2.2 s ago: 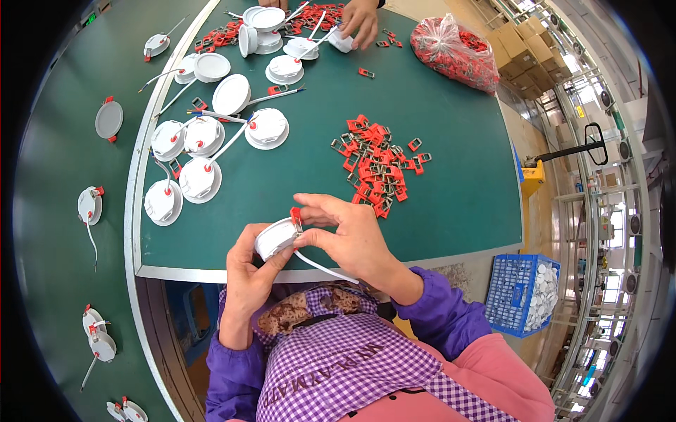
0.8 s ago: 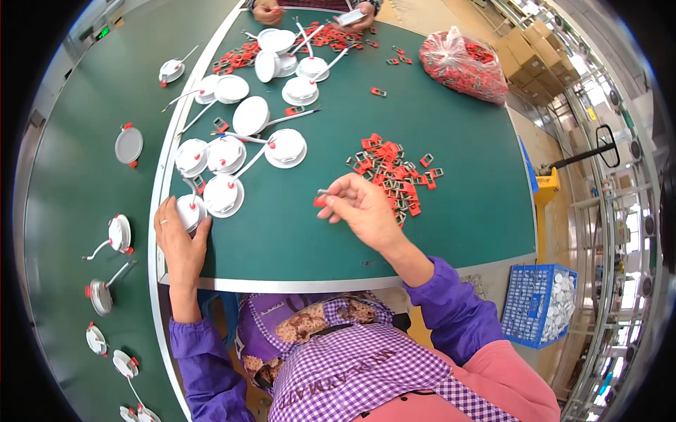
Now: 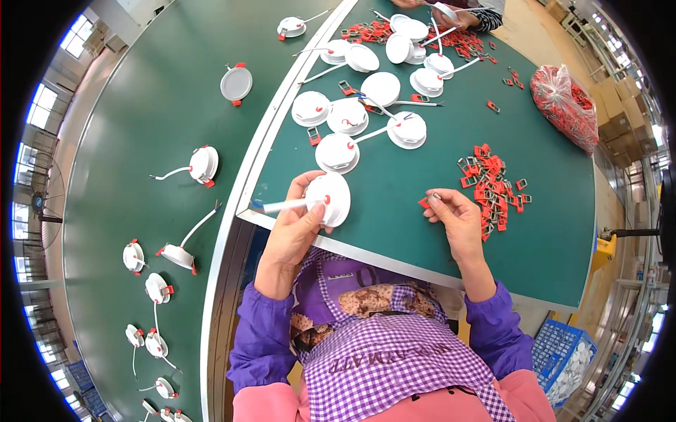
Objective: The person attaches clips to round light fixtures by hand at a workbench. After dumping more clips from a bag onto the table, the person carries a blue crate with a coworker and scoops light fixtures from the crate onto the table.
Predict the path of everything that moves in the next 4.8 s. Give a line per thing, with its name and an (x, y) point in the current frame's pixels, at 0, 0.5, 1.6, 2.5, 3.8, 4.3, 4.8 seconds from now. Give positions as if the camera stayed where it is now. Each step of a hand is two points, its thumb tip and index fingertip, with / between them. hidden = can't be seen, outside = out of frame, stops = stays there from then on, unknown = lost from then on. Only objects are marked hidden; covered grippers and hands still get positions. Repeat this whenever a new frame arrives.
white round light fixture: (327, 199) (371, 218) (386, 219) (392, 221) (352, 198) (370, 208) (387, 218)
red spring clip: (427, 202) (392, 193) (397, 205) (406, 211) (332, 175) hidden hidden
left hand: (326, 206)/(319, 174) (377, 224)/(371, 210) (394, 226)/(387, 213) (397, 231)/(394, 216) (336, 199)/(331, 185) (347, 198)/(366, 198) (362, 211)/(365, 199)
right hand: (430, 200)/(426, 193) (405, 202)/(401, 193) (410, 228)/(406, 216) (414, 235)/(413, 224) (461, 228)/(464, 224) (443, 201)/(446, 198) (443, 208)/(444, 204)

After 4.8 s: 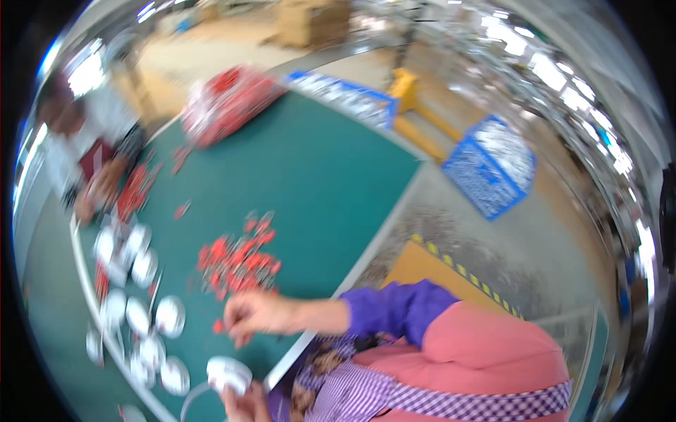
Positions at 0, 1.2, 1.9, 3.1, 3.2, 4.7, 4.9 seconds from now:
white round light fixture: (228, 376) (214, 380) (213, 381) outside outside outside outside
white round light fixture: (174, 376) (174, 376) (174, 376) (174, 376) (174, 376) (226, 373) (230, 372)
red spring clip: (221, 326) (228, 358) (231, 354) hidden hidden hidden hidden
red spring clip: hidden hidden hidden (270, 293) (269, 295) (222, 340) (226, 348)
left hand: (222, 386)/(216, 374) (237, 373)/(234, 381) (243, 373)/(229, 372) outside outside (234, 374)/(210, 368) (241, 372)/(223, 367)
right hand: (230, 333)/(229, 328) (244, 360)/(236, 355) (244, 360)/(226, 345) (278, 290)/(266, 283) (278, 291)/(266, 285) (230, 341)/(225, 334) (239, 350)/(231, 344)

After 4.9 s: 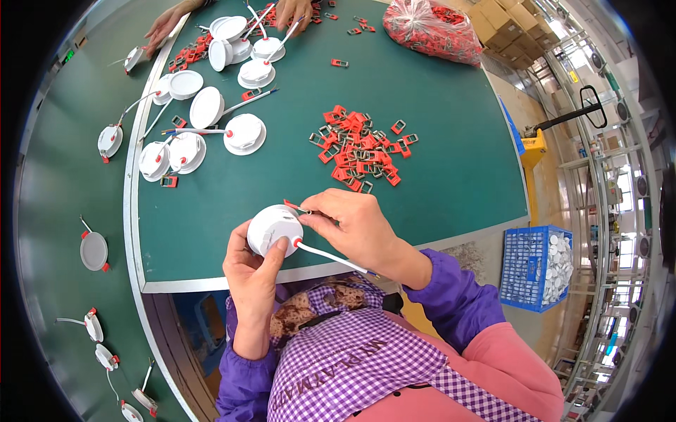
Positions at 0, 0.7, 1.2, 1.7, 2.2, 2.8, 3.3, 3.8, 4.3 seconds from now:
white round light fixture: (275, 232) (274, 230) (278, 232) (274, 251) (228, 242) (273, 238) stops
red spring clip: (295, 206) (289, 209) (299, 210) (288, 230) hidden hidden hidden hidden hidden
red spring clip: hidden (363, 191) (363, 191) (363, 191) (363, 192) (324, 211) (290, 216) stops
left hand: (283, 241)/(265, 220) (284, 235)/(267, 218) (290, 240)/(277, 218) (285, 258)/(270, 243) (211, 238)/(214, 223) (269, 243)/(261, 230) (275, 244)/(263, 230) stops
right hand: (308, 219)/(305, 206) (302, 227)/(296, 214) (305, 224)/(306, 198) (297, 245)/(291, 208) (376, 190)/(374, 183) (331, 217)/(331, 217) (308, 230)/(306, 221) (306, 228)/(301, 216) (300, 231)/(295, 221)

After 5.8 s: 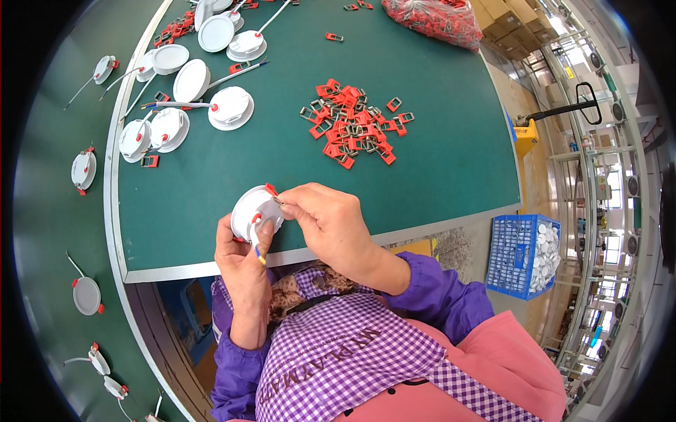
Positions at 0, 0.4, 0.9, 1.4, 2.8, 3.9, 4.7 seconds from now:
white round light fixture: (257, 214) (258, 215) (264, 222) (100, 265) (91, 329) stops
white round light fixture: (230, 108) (230, 108) (230, 108) (230, 108) (273, 160) (258, 205) (257, 207)
red spring clip: (272, 192) (279, 193) (287, 196) (104, 240) hidden hidden hidden
red spring clip: hidden hidden hidden (334, 149) (310, 147) (293, 163) (299, 168)
left hand: (267, 224)/(251, 212) (269, 229)/(255, 217) (274, 236)/(258, 215) (96, 268)/(86, 260) (287, 191)/(249, 139) (268, 213)/(249, 201) (258, 223)/(258, 208)
right hand: (293, 209)/(287, 198) (291, 211)/(289, 202) (291, 218)/(291, 179) (338, 161)/(339, 145) (326, 147)/(314, 132) (313, 176)/(310, 158) (317, 181)/(308, 168)

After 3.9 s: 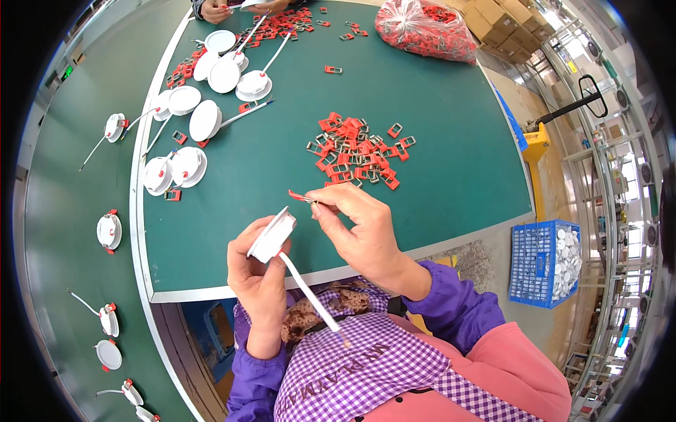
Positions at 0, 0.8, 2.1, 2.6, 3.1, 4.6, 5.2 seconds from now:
red spring clip: (300, 197) (306, 201) (292, 211) (286, 216) (291, 212) (286, 216) (286, 211)
left hand: (282, 242)/(263, 233) (273, 251)/(271, 239) (288, 242)/(263, 228) (287, 241)/(265, 225) (286, 243)/(269, 226) (281, 240)/(267, 218) (280, 235)/(263, 215)
right hand: (318, 209)/(314, 193) (323, 212)/(315, 201) (310, 226)/(305, 214) (301, 234)/(295, 220) (302, 235)/(302, 221) (290, 230)/(284, 206) (294, 224)/(289, 205)

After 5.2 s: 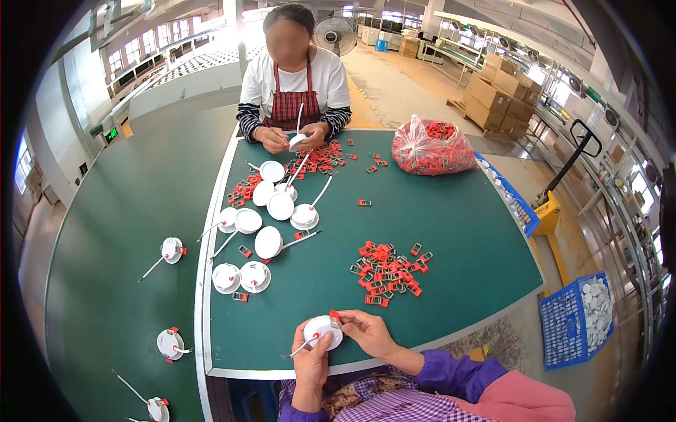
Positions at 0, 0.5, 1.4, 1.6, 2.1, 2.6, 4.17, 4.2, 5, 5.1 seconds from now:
white round light fixture: (322, 333) (321, 331) (183, 357) (162, 359) (173, 375) stops
white round light fixture: (255, 276) (255, 276) (255, 276) (255, 276) (255, 276) (274, 285) (313, 331) stops
red spring clip: (335, 316) (332, 315) (182, 339) (162, 346) (178, 362) stops
red spring clip: hidden hidden hidden hidden hidden (379, 293) (338, 327) (334, 330) (332, 315) (330, 316)
left hand: (331, 334)/(315, 320) (327, 333)/(312, 319) (174, 349)/(162, 346) (156, 350)/(146, 349) (239, 338)/(223, 319) (275, 292)/(251, 264) (330, 340)/(293, 316) (331, 340)/(293, 316) (324, 338)/(302, 316) (324, 334)/(301, 315)
right hand: (341, 327)/(336, 313) (337, 325)/(332, 313) (353, 326)/(345, 327) (352, 336)/(345, 333) (372, 320)/(368, 315) (391, 296)/(390, 289) (346, 324)/(340, 314) stops

